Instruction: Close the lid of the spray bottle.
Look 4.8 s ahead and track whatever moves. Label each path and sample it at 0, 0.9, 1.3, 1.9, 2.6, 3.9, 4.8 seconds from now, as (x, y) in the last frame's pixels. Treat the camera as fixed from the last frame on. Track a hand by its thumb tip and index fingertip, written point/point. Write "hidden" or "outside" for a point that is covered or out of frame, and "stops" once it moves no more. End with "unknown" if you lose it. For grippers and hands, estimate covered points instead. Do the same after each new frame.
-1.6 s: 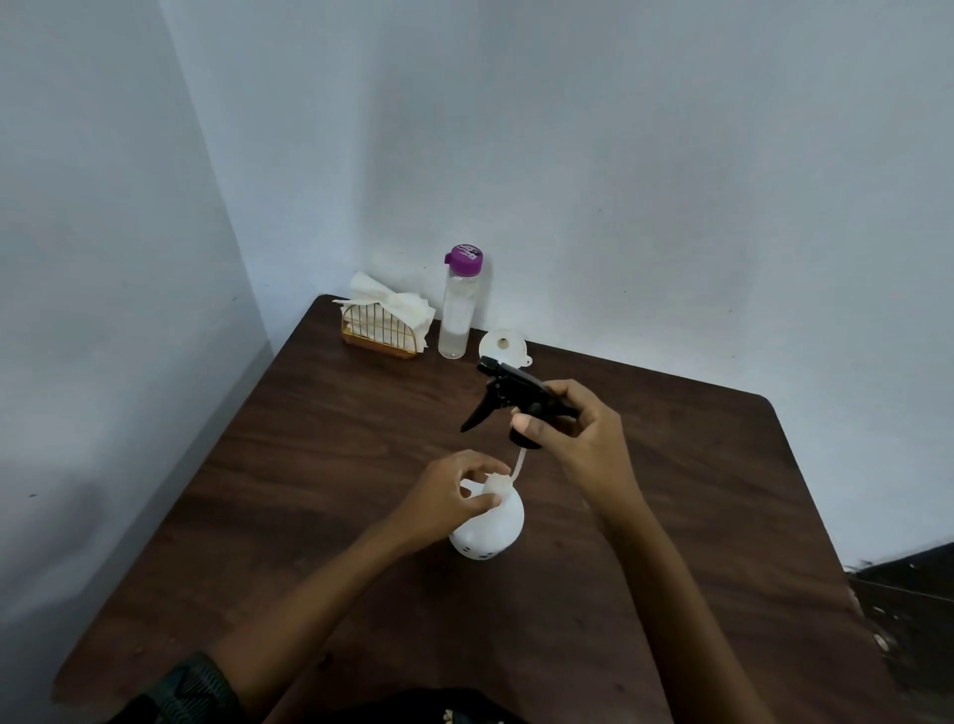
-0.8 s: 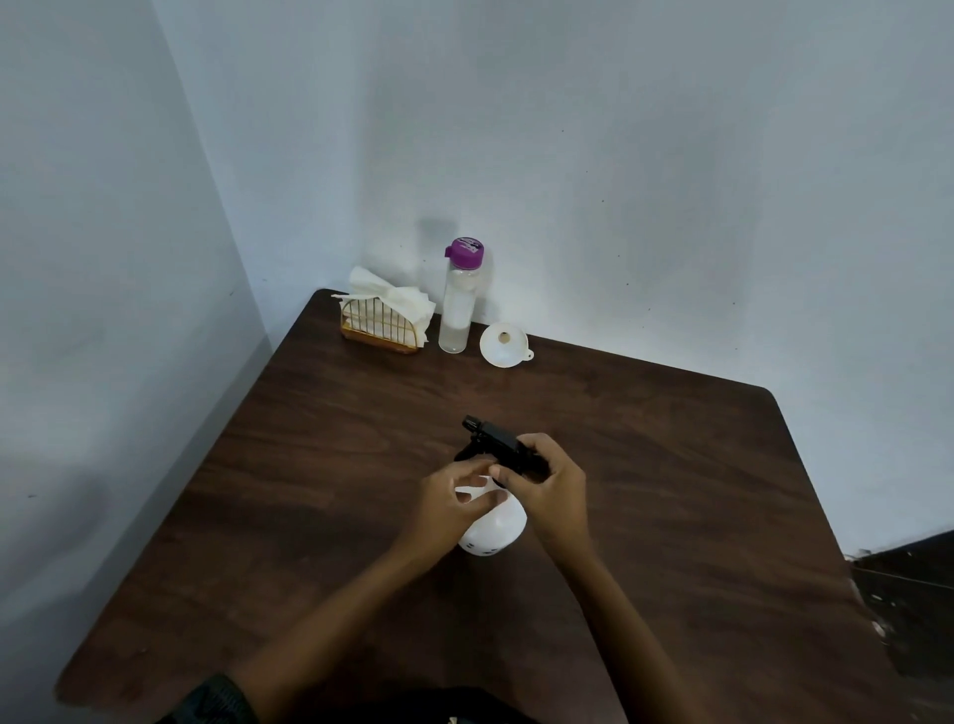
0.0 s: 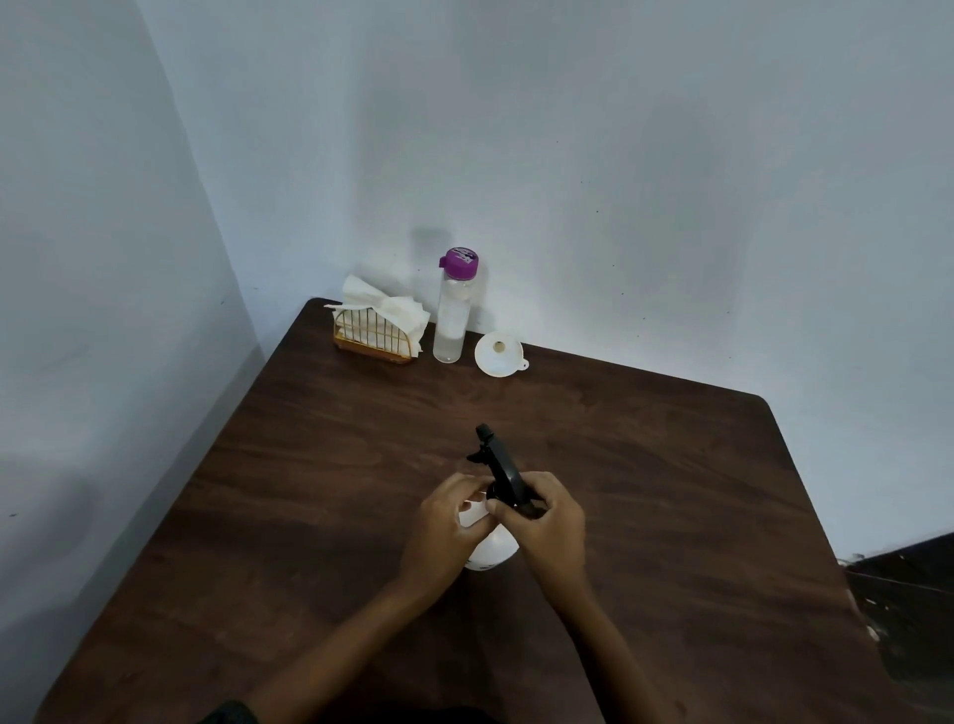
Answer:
black trigger spray lid: (502, 469) (514, 471) (512, 471) (512, 472) (516, 473) (516, 476) (519, 481)

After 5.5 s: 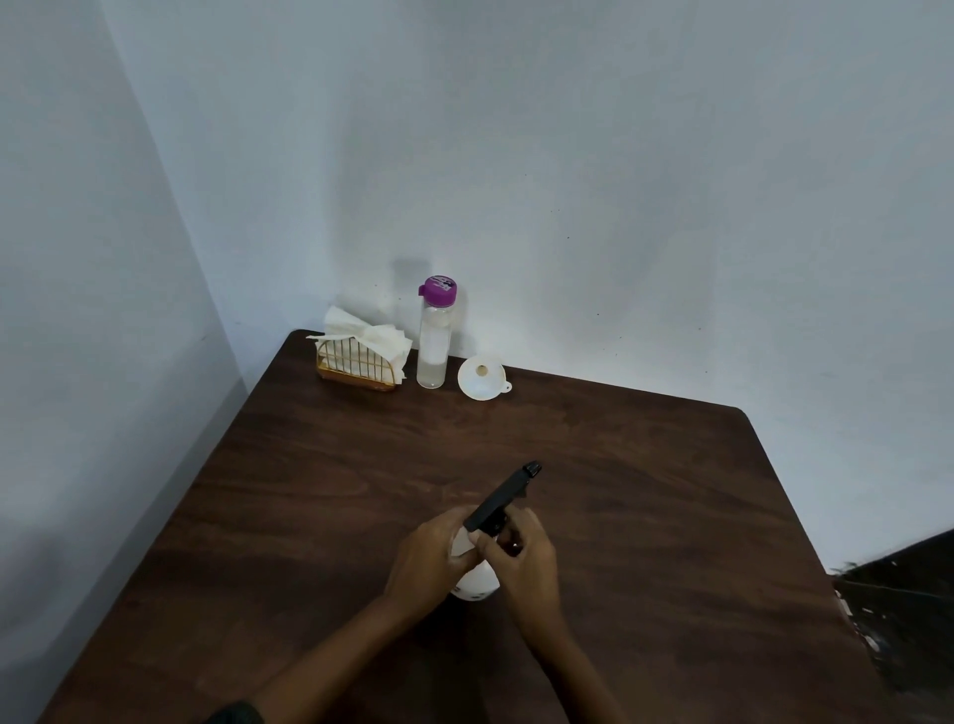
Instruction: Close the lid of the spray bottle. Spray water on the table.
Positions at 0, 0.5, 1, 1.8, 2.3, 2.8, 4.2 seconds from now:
white spray bottle: (475, 575) (478, 573) (574, 630) (608, 670) (618, 681) (607, 687) (646, 704)
black trigger spray lid: (502, 500) (516, 495) (583, 507) (551, 533) (552, 542) (550, 555) (590, 570)
left hand: (494, 538)/(493, 505) (489, 620)/(458, 517) (402, 587)/(411, 557) (335, 587)/(343, 564) (341, 581)/(350, 558) (343, 580)/(352, 557) (355, 586)/(362, 564)
right hand: (474, 533)/(485, 512) (480, 495)/(514, 466) (555, 530)/(538, 508) (520, 543)/(523, 559) (524, 561)/(518, 559) (519, 575)/(510, 578) (556, 579)/(549, 582)

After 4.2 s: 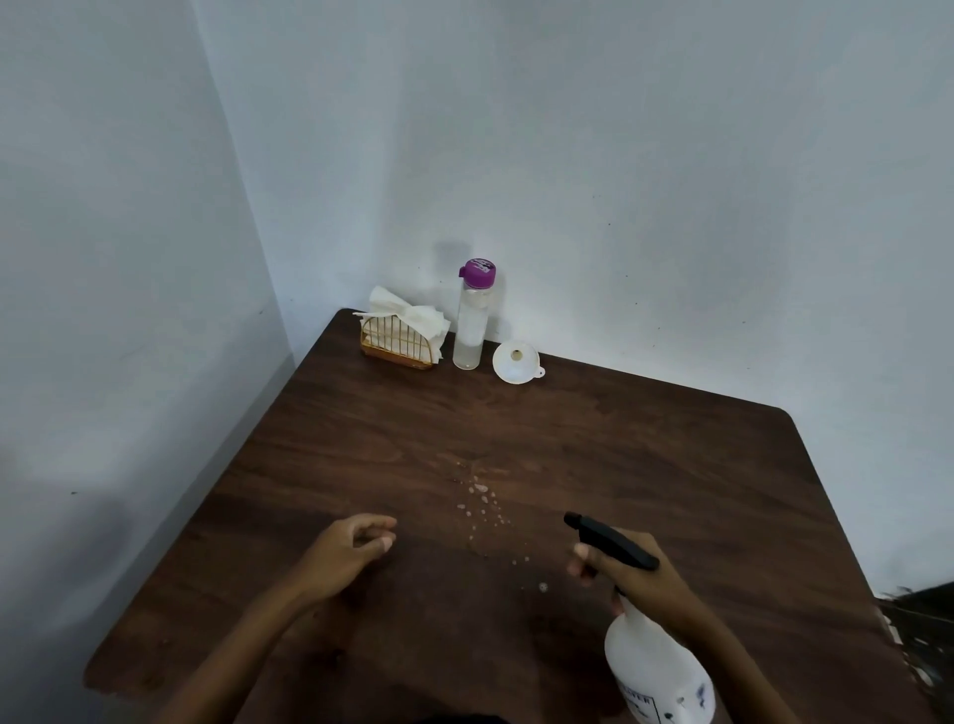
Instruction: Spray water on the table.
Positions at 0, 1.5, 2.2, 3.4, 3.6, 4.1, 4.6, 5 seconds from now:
white spray bottle: (659, 672) (706, 699) outside (623, 690) (610, 681) (648, 685) (647, 679) (645, 671)
black trigger spray lid: (611, 543) (673, 570) (695, 577) (564, 561) (568, 550) (602, 543) (602, 536) (605, 519)
left hand: (387, 540)/(394, 521) (397, 543)/(404, 526) (419, 547)/(428, 529) (373, 534)/(379, 516) (372, 531)/(378, 513) (376, 525)/(383, 506) (388, 516)/(396, 498) (394, 509)/(402, 492)
right hand: (576, 548)/(570, 552) (639, 562)/(636, 584) (659, 566)/(656, 585) (532, 564)/(531, 581) (538, 559)/(533, 561) (573, 533)/(584, 564) (570, 532)/(572, 551) (575, 515)/(573, 529)

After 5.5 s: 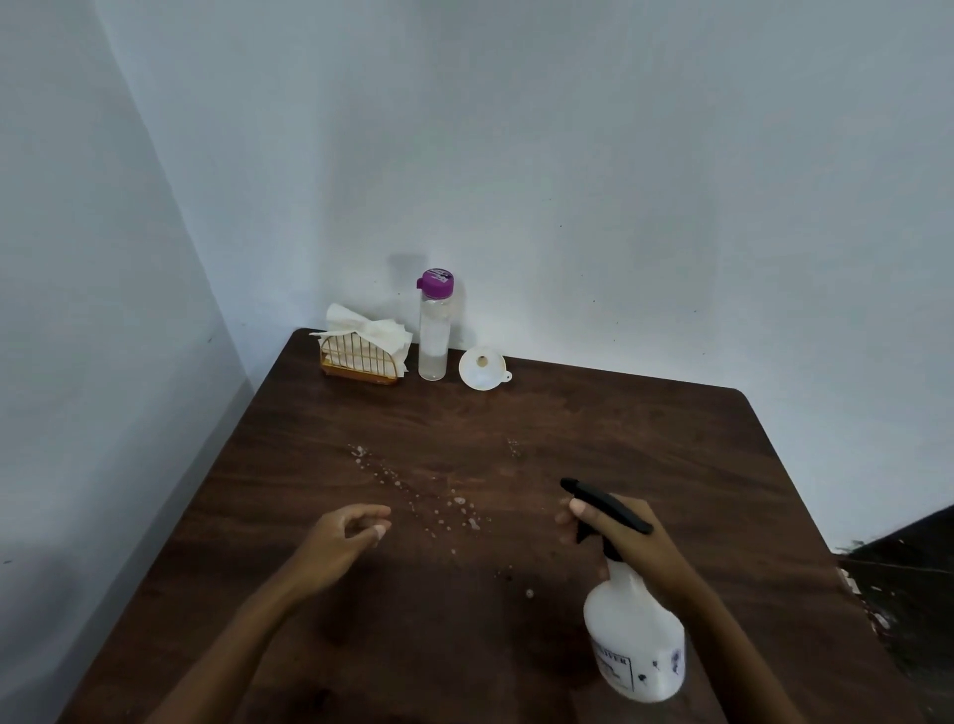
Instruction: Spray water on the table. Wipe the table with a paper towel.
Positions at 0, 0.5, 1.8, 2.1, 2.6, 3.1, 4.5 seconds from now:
white spray bottle: (635, 637) (579, 560) (575, 379) stops
black trigger spray lid: (605, 509) (588, 467) (589, 322) stops
white paper towel: (368, 333) (368, 333) (368, 333) (368, 333) (368, 333) (368, 333) (356, 287)
left hand: (383, 526)/(390, 507) (576, 464)/(579, 432) (561, 337)/(562, 304) (562, 339)/(562, 306) (484, 349)/(497, 345) (343, 370)/(348, 354) (320, 263)/(319, 263)
right hand: (572, 505)/(560, 508) (559, 477)/(570, 474) (599, 340)/(587, 329) (595, 340)/(590, 328) (602, 330)/(597, 304) (415, 342)/(407, 339) (377, 264)/(377, 272)

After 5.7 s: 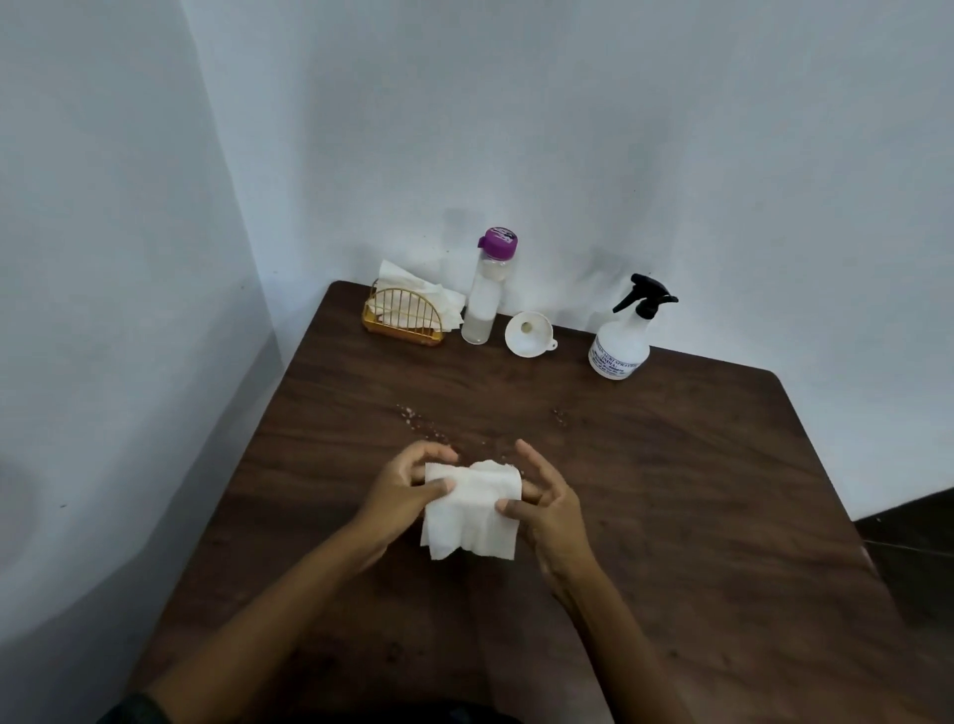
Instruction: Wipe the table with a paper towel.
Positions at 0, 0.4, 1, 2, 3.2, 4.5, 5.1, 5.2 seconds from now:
white paper towel: (473, 508) (479, 502) (543, 522) (639, 537) (634, 507) (565, 461) (564, 493) (577, 531)
left hand: (454, 480)/(455, 449) (466, 493)/(465, 480) (454, 490)/(455, 485) (408, 482)/(381, 441) (415, 471)/(383, 442) (409, 476)/(383, 438) stops
right hand: (495, 508)/(515, 443) (512, 505)/(512, 503) (545, 527)/(552, 512) (571, 517)/(629, 509) (584, 527)/(621, 487) (524, 498)/(549, 448) (510, 531)/(548, 481) (527, 579)/(576, 518)

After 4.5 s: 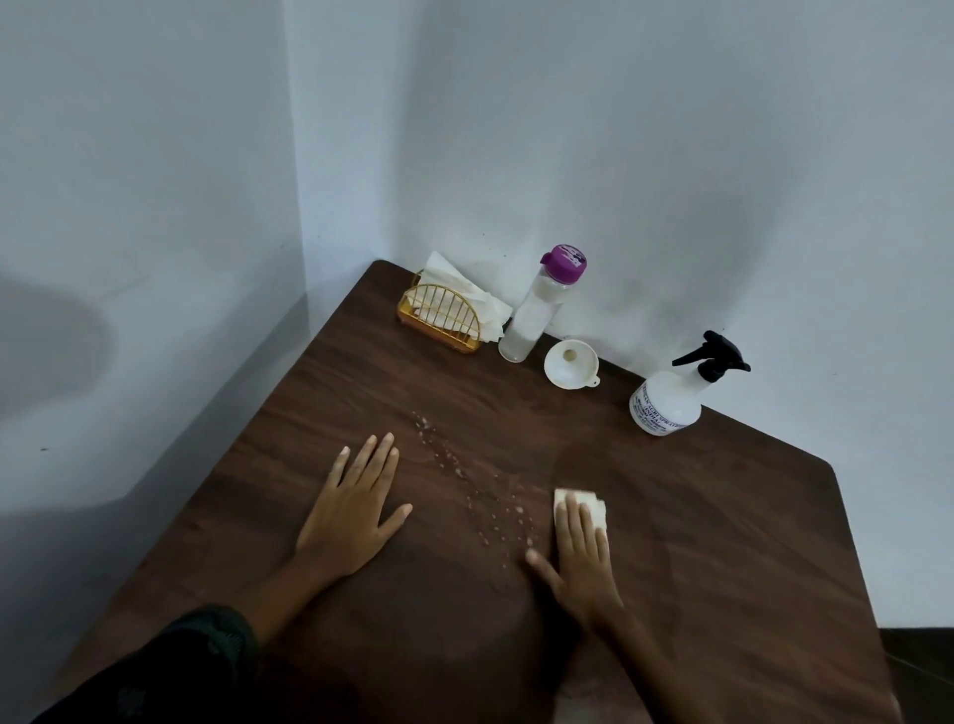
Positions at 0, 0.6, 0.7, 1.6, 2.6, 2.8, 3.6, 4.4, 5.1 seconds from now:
white paper towel: (580, 517) (571, 555) (575, 602) (600, 560) (539, 494) (480, 501) (466, 486) (459, 462) (436, 432)
left hand: (409, 499)/(390, 447) (408, 501)/(390, 445) (409, 501)/(392, 445) (407, 500)/(391, 444) (402, 498)/(388, 455) (392, 495)/(385, 457) (389, 498)/(384, 461) (392, 505)/(380, 463) (358, 462)/(359, 424)
right hand: (526, 549)/(566, 498) (504, 584)/(557, 536) (511, 643)/(578, 586) (540, 579)/(587, 536) (472, 491)/(524, 460) (412, 534)/(466, 475) (401, 527)/(448, 465) (396, 492)/(440, 438) (369, 457)/(413, 408)

